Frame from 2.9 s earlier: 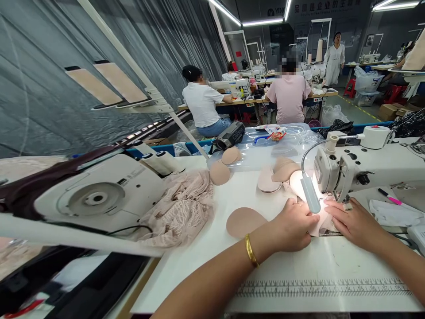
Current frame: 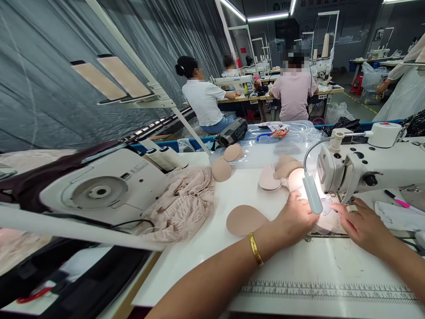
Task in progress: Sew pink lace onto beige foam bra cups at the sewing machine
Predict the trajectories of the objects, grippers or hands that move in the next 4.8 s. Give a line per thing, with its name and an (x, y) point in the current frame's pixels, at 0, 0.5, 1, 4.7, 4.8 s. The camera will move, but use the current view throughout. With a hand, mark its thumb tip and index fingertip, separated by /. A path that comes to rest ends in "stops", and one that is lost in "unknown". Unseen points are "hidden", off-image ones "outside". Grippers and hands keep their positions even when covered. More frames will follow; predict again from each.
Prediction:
beige foam bra cup with pink lace attached: (312, 202) (311, 202) (304, 188) (291, 174) (291, 174)
pink lace piece: hidden hidden hidden (232, 198) (259, 210)
left hand: (306, 216)/(312, 221) (314, 228)/(315, 233) unknown
right hand: (342, 214)/(332, 215) (340, 225)/(329, 229) (336, 217)/(324, 216) (376, 229)/(374, 235) (374, 230)/(372, 236)

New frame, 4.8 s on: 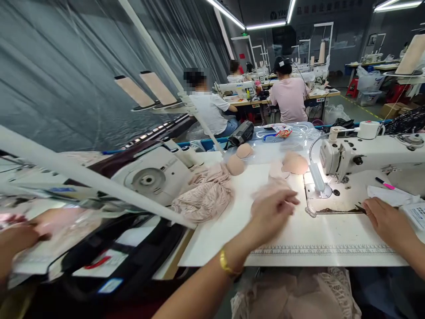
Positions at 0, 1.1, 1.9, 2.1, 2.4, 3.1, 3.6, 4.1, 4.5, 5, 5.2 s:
beige foam bra cup: (264, 200) (264, 200) (277, 192) (303, 197) (309, 209) (288, 205) (326, 226) (307, 202) (311, 202) stops
pink lace piece: (274, 190) (312, 211) (328, 246) (329, 245) (331, 247) (328, 242) (334, 259) (291, 186) (286, 192) stops
left hand: (287, 205)/(293, 194) (299, 203)/(305, 196) (273, 199)/(278, 198) (300, 204)/(307, 201) (317, 221)/(320, 218) (290, 201)/(291, 204) (329, 223)/(332, 213) (304, 215)/(301, 216) (308, 206)/(308, 212) (312, 205)/(312, 210) (312, 207)/(312, 210)
right hand: (364, 206)/(363, 212) (327, 231)/(318, 227) (338, 212)/(336, 208) (339, 208)/(335, 207) (341, 209)/(335, 207) (339, 212)/(334, 209) (340, 217)/(335, 209) (326, 207)/(315, 208) (332, 204)/(320, 208) stops

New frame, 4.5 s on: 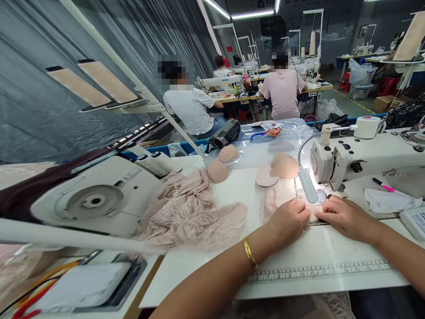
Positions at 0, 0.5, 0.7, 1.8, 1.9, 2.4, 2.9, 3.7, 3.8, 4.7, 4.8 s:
beige foam bra cup: (304, 213) (306, 212) (305, 213) (303, 194) (302, 193) (300, 228) (307, 252) (316, 245) (316, 245) (318, 216) (318, 216)
pink lace piece: (276, 202) (275, 203) (275, 203) (278, 193) (278, 193) (276, 221) (284, 239) (290, 227) (290, 227) (323, 251) (323, 250)
left hand: (302, 216)/(302, 223) (306, 216)/(306, 221) (306, 217)/(306, 221) (312, 202)/(309, 208) (311, 200)/(308, 204) (330, 292)/(329, 278) (279, 221)/(299, 224) (306, 225)/(305, 218) (307, 226)/(305, 217) (305, 235)/(305, 240) (304, 233)/(305, 239)
right hand: (328, 213)/(315, 219) (328, 217)/(316, 221) (328, 216)/(315, 219) (326, 207)/(319, 207) (327, 207)/(319, 206) (308, 226)/(306, 206) (327, 257)/(325, 225) (330, 253)/(333, 218) (331, 253)/(334, 217) (330, 208)/(318, 207) (330, 209)/(318, 206)

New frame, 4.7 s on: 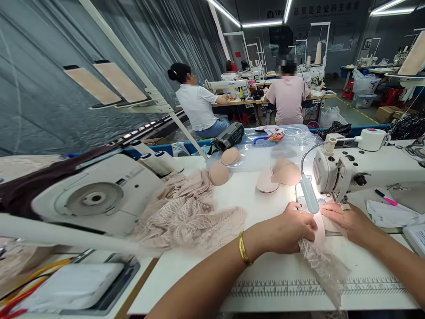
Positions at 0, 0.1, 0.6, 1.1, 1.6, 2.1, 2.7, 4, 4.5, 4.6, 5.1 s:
beige foam bra cup: (319, 226) (319, 226) (316, 223) (312, 217) (311, 211) (311, 209) (311, 204) (315, 211) stops
pink lace piece: (323, 264) (322, 263) (322, 259) (321, 244) (318, 241) (322, 233) (325, 223) (320, 226) (319, 221) stops
left hand: (304, 245)/(304, 251) (303, 243)/(304, 250) (298, 239)/(302, 247) (295, 224)/(296, 231) (294, 219)/(298, 228) (304, 214)/(303, 222) (311, 211)/(307, 221) (305, 221)/(309, 228) (308, 216)/(310, 221) stops
right hand: (331, 218)/(318, 216) (331, 219)/(318, 215) (333, 216)/(318, 209) (334, 216)/(321, 217) (333, 237)/(322, 243) (336, 225)/(324, 224) (335, 210)/(326, 208) (329, 220)/(319, 219) (331, 213)/(316, 205) (331, 213)/(317, 204) (332, 213)/(327, 202)

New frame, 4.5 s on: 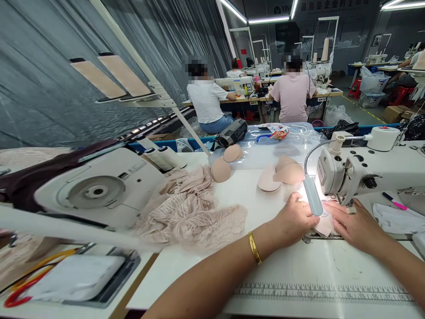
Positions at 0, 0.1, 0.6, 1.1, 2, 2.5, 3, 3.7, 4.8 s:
beige foam bra cup: (319, 213) (319, 213) (319, 213) (320, 214) (311, 201) (307, 190) (301, 183) stops
pink lace piece: (323, 224) (323, 224) (323, 224) (326, 225) (295, 191) (294, 184) stops
pink lace piece: (222, 224) (222, 224) (222, 224) (222, 224) (222, 224) (222, 224) (221, 231) (296, 268) (301, 270)
beige foam bra cup: hidden hidden hidden hidden (269, 180) (269, 180) (269, 180) (269, 180) (292, 253)
left hand: (311, 217)/(312, 223) (311, 217)/(312, 223) (308, 218)/(311, 224) (310, 219)/(310, 227) (313, 220)/(310, 227) (309, 212)/(311, 217) (228, 252)/(236, 247) (281, 245)/(283, 237) (266, 267)/(273, 275)
right hand: (335, 215)/(320, 206) (335, 216)/(320, 206) (337, 215)/(331, 204) (336, 215)/(331, 208) (335, 223)/(325, 225) (335, 218)/(327, 218) (337, 233)/(332, 230) (315, 240)/(317, 253) (330, 219)/(318, 228)

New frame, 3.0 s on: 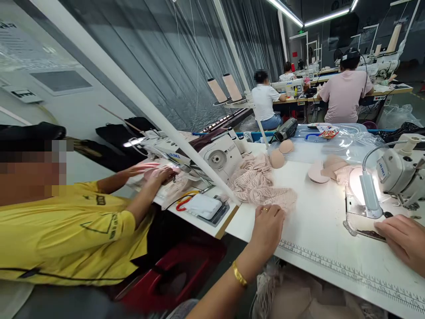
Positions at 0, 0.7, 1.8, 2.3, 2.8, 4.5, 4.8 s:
pink lace piece: (278, 200) (342, 243) (345, 248) (348, 239) (332, 193) (328, 197) (333, 188)
beige foam bra cup: (317, 172) (317, 172) (344, 225) (340, 259) (345, 216) (354, 218) (356, 207)
left hand: (282, 217)/(287, 216) (333, 219)/(330, 217) (324, 225)/(327, 234) (361, 265)/(371, 218) (346, 236)/(340, 233) (360, 222)/(356, 221) (360, 217)/(354, 217)
right hand: (384, 235)/(378, 231) (364, 226)/(362, 241) (381, 214)/(364, 222) (370, 254)/(355, 246) (364, 227)/(351, 228) (375, 226)/(360, 224) (376, 224)/(361, 216)

